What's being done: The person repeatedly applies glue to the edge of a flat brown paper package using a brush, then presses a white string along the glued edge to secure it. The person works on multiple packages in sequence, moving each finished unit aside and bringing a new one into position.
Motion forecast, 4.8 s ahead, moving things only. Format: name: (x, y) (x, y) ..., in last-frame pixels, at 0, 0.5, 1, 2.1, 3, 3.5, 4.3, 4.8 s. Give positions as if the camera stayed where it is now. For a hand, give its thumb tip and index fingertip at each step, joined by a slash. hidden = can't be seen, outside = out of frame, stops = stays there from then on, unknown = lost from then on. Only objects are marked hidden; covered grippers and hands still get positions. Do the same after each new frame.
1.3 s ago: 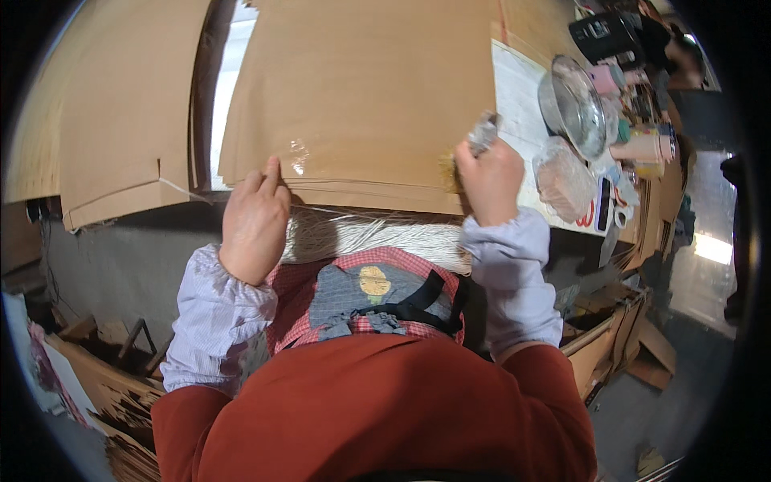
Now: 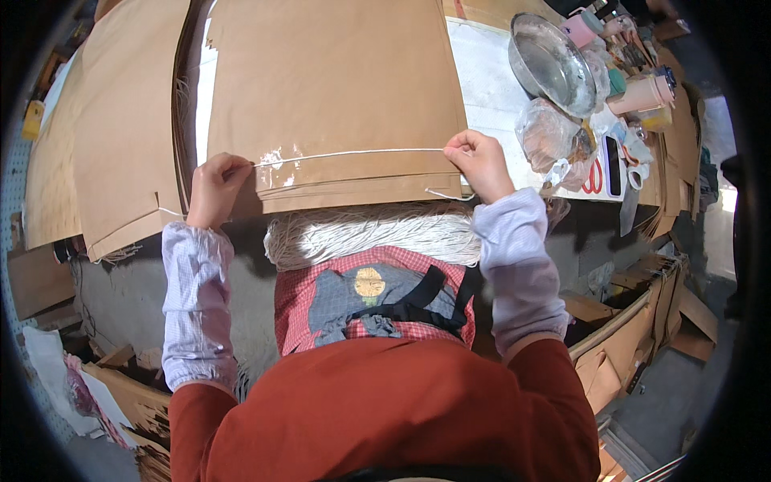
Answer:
brown paper bag: (337, 84) (334, 83) (333, 82) (331, 73) (328, 56) stops
white string: (355, 152) (356, 150) (360, 150) hidden (453, 142) (451, 143) (444, 141) (443, 140)
left hand: (243, 169)/(242, 165) (244, 172)/(243, 168) (243, 174)/(247, 165) (294, 188)/(242, 146) (272, 177)/(239, 148) stops
right hand: (448, 150)/(452, 148) (448, 165)/(461, 157) (444, 165)/(456, 155) (398, 165)/(433, 123) (448, 145)/(467, 137) (447, 145)/(466, 138) (444, 145)/(465, 130) (451, 143)/(467, 129)

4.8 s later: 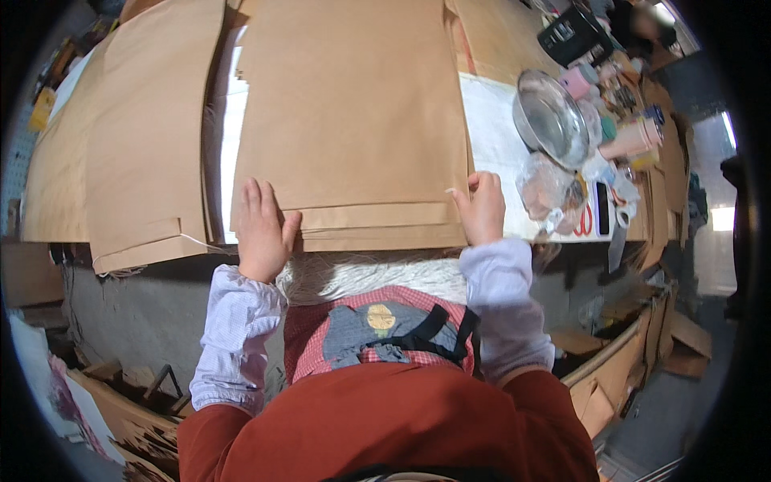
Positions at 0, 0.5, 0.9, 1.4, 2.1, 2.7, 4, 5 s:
brown paper bag: (352, 106) (335, 85) (139, 122) (151, 131) stops
glue brush: (561, 210) (561, 210) (561, 210) (561, 210) (562, 132) (573, 142) (455, 195) (558, 210)
white string: (451, 190) (436, 227) (225, 224) (199, 241) (199, 241) (199, 241) (199, 241) hidden
white string: hidden hidden hidden hidden hidden hidden (335, 262) (367, 235)
left hand: (294, 212)/(261, 182) (251, 221)/(250, 229) (81, 245)/(86, 247) (163, 234)/(157, 225) (293, 242)/(293, 213) (324, 302)/(325, 296) (284, 264)/(282, 254) (235, 238)/(237, 234)
right hand: (457, 192)/(471, 180) (464, 204)/(465, 187) (226, 208)/(219, 192) (498, 219)/(496, 209) (561, 127)/(563, 134) (593, 125)/(591, 132) (459, 184)/(468, 193) (473, 241)/(464, 234)

